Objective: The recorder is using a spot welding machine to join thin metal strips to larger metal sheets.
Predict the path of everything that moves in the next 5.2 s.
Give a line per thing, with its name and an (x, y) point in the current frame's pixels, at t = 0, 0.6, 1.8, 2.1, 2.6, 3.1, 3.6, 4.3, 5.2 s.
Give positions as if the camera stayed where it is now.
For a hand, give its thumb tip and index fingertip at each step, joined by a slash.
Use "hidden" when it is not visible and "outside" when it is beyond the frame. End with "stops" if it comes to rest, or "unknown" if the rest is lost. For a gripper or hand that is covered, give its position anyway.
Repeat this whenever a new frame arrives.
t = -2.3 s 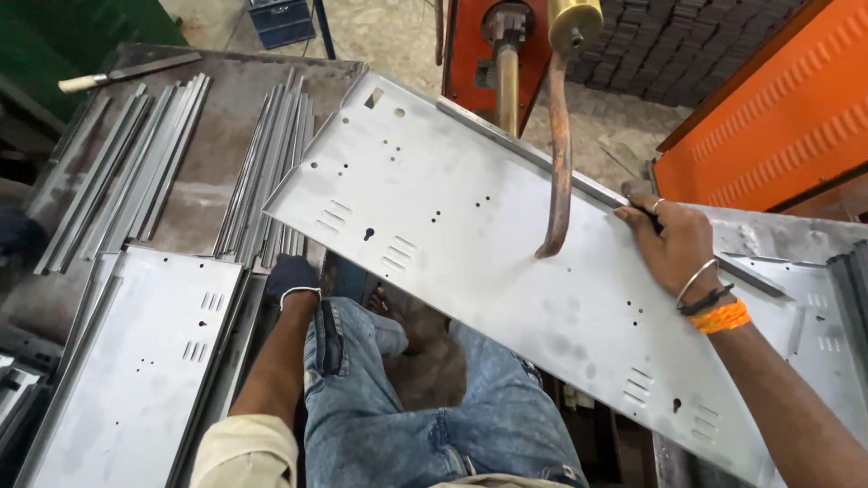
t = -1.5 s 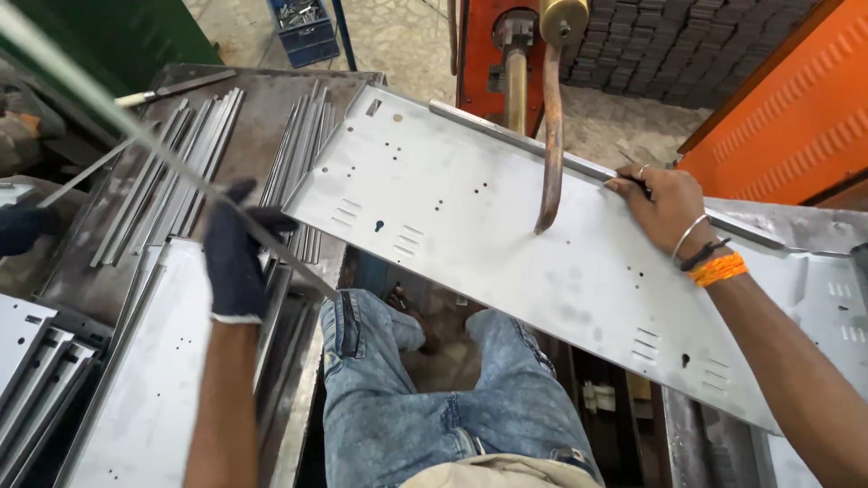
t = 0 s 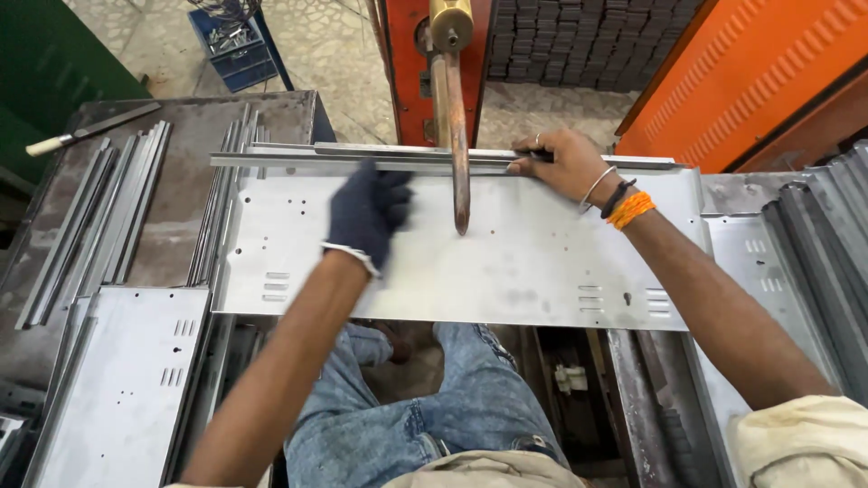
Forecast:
perforated sheet metal panel: (461, 237) (461, 244) (471, 243) (466, 239) (466, 238) (472, 241) (465, 249) (482, 317) (550, 305)
long metal guide bar: (495, 156) (483, 155) (465, 159) (463, 157) (459, 156) (467, 156) (461, 163) (486, 217) (557, 212)
thin metal strip: (400, 164) (465, 168) (463, 166) (462, 165) (457, 165) (466, 165) (462, 173) (486, 224) (556, 220)
left hand: (366, 158)/(380, 165) (388, 167)/(403, 171) (286, 184)/(279, 187) (277, 177)/(283, 167) (266, 171)/(270, 140) (290, 182)/(296, 167) (293, 183)/(281, 173) (303, 246)/(310, 233) (381, 224)/(380, 219)
right hand: (516, 166)/(513, 151) (504, 170)/(509, 157) (487, 160)/(496, 161) (485, 158)/(490, 157) (480, 160)/(480, 157) (482, 159)/(488, 160) (515, 160)/(526, 159) (542, 211)/(555, 214) (593, 220)/(618, 208)

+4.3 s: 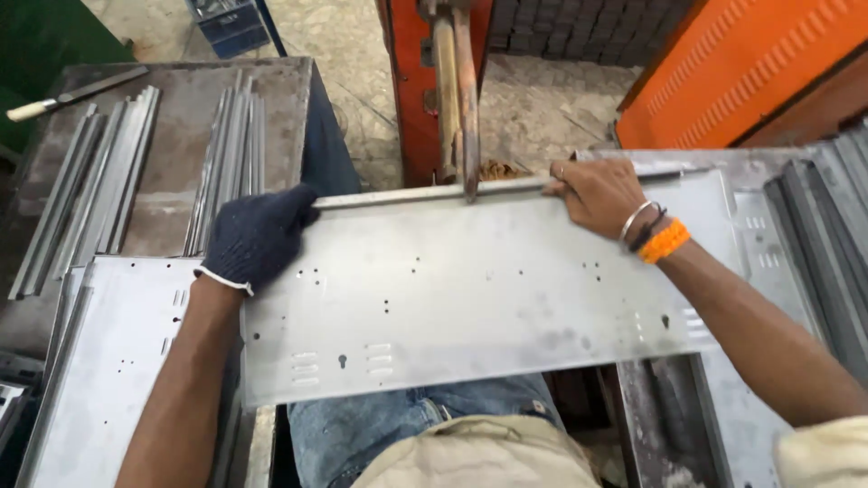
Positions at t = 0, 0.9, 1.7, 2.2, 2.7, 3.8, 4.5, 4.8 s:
perforated sheet metal panel: (491, 289) (559, 276) (627, 272) (632, 276) (434, 293) (393, 290) (301, 308) (305, 315)
long metal guide bar: (495, 187) (568, 181) (627, 181) (635, 184) (442, 191) (381, 197) (309, 209) (310, 215)
thin metal strip: (495, 194) (567, 189) (626, 188) (634, 192) (441, 198) (381, 202) (308, 217) (309, 222)
left hand: (307, 217)/(313, 203) (388, 194)/(386, 189) (436, 160)/(433, 110) (446, 158)/(453, 132) (267, 208)/(253, 195) (446, 202)/(433, 190) (370, 211)/(344, 213) (369, 215)/(348, 215)
right hand: (552, 181)/(565, 184) (604, 190)/(629, 179) (655, 193)/(695, 181) (658, 193)/(697, 182) (554, 191)/(566, 187) (507, 189)/(511, 181) (521, 193)/(521, 182) (531, 193)/(521, 188)

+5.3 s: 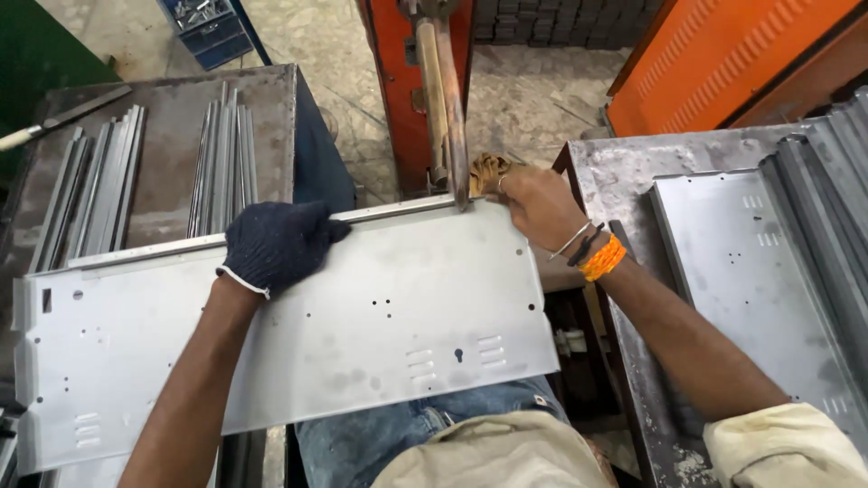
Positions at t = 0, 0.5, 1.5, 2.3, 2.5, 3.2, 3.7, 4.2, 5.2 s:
perforated sheet metal panel: (287, 329) (337, 356) (381, 373) (351, 383) (303, 389) outside (109, 385) stops
perforated sheet metal panel: (753, 298) (753, 298) (753, 298) (753, 298) (753, 298) (753, 298) (753, 298) (753, 298) (729, 285)
long metal guide bar: (287, 228) (338, 260) (385, 301) (553, 336) (493, 326) (396, 336) (541, 297) (695, 315) (730, 256)
thin metal strip: (287, 235) (337, 267) (385, 304) (341, 311) (265, 339) hidden hidden hidden hidden
left hand: (342, 223)/(323, 222) (380, 264)/(358, 267) (428, 313)/(404, 299) (387, 301)/(380, 299) (320, 301)/(315, 301) (50, 367)/(55, 368) (527, 307)/(537, 304) (606, 315)/(616, 315) (667, 317)/(667, 293)
right hand: (509, 195)/(490, 186) (517, 229)/(515, 223) (459, 310)/(472, 268) (565, 350)/(577, 337) (503, 339)/(516, 332) (404, 343)/(413, 335) (566, 324)/(565, 304) (683, 311)/(697, 303) (705, 251)/(703, 262)

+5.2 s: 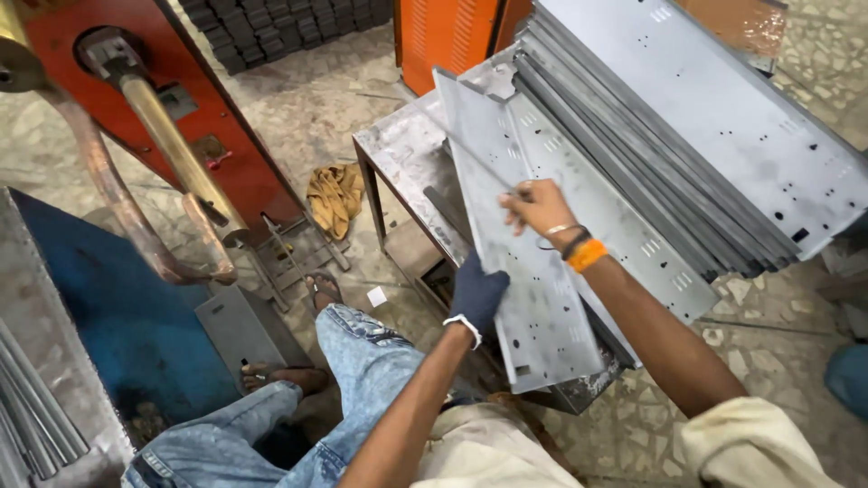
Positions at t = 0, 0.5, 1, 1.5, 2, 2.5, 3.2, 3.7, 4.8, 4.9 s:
perforated sheet metal panel: (513, 237) (382, 247) (298, 249) (208, 294) (210, 301) (226, 307) (229, 307) (229, 294) (236, 291) (244, 286)
long metal guide bar: (522, 194) (484, 172) (412, 175) (341, 210) (333, 193) (187, 198) (236, 190) (245, 187) (202, 194) (199, 197)
thin metal strip: hidden hidden hidden hidden hidden hidden hidden hidden outside (11, 486)
left hand: (504, 272)/(496, 248) (359, 320)/(343, 278) (286, 362)/(264, 319) (179, 416)/(162, 378) (58, 382)/outside outside outside (113, 418)/(111, 433) outside outside
right hand: (502, 199)/(507, 209) (483, 221)/(468, 209) (405, 233)/(394, 221) (349, 263)/(340, 254) (327, 209)/(321, 194) (197, 192)/(231, 175) (255, 191)/(261, 183) (266, 192)/(269, 182) (232, 186)/(235, 176) (225, 188)/(228, 179)

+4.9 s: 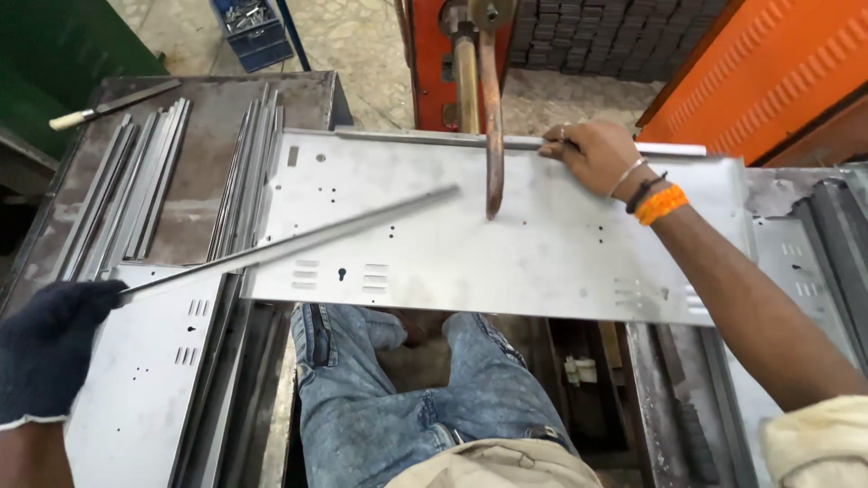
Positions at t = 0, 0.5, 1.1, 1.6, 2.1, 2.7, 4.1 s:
perforated sheet metal panel: (499, 226) (504, 241) (508, 229) (503, 223) (503, 219) (500, 223) (517, 293)
long metal guide bar: (519, 142) (509, 146) (514, 138) (502, 135) (501, 134) (515, 136) (530, 193)
thin metal strip: (278, 249) (467, 181) (514, 148) (504, 143) (503, 142) (516, 145) (529, 200)
left hand: (104, 301)/(109, 292) (347, 189)/(350, 188) (383, 152)/(365, 150) (321, 156)/(320, 144) (319, 155)/(319, 144) (339, 145)/(339, 131) (339, 210)/(349, 190)
right hand: (546, 148)/(547, 142) (542, 150)/(543, 143) (542, 142)/(540, 133) (531, 142)/(535, 132) (525, 139)/(533, 128) (532, 139)/(547, 139) (549, 196)/(565, 201)

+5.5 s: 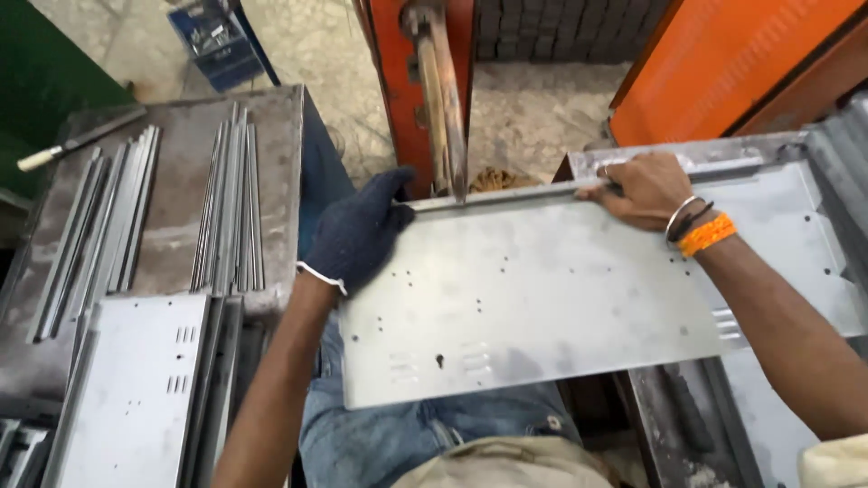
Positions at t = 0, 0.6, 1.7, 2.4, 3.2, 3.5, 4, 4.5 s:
perforated sheet metal panel: (583, 282) (638, 276) (418, 294) (386, 317) (274, 337) (278, 346) (310, 354) (370, 385)
long metal guide bar: (583, 186) (631, 183) (422, 200) (382, 218) (280, 233) (276, 242) (302, 255) (377, 305)
thin metal strip: (583, 192) (631, 191) (422, 207) (382, 224) (279, 240) (276, 248) (302, 261) (376, 310)
left hand: (404, 208)/(406, 179) (424, 186)/(424, 140) (337, 215)/(319, 175) (430, 221)/(415, 220) (338, 235)/(319, 236) (331, 240)/(315, 239) (348, 256)/(330, 256) (418, 309)/(403, 303)
right hand: (582, 196)/(609, 186) (638, 189)/(671, 178) (526, 193)/(538, 193) (501, 204)/(512, 202) (504, 205)/(485, 189) (509, 203)/(503, 198) (514, 210)/(494, 190) (512, 306)/(518, 268)

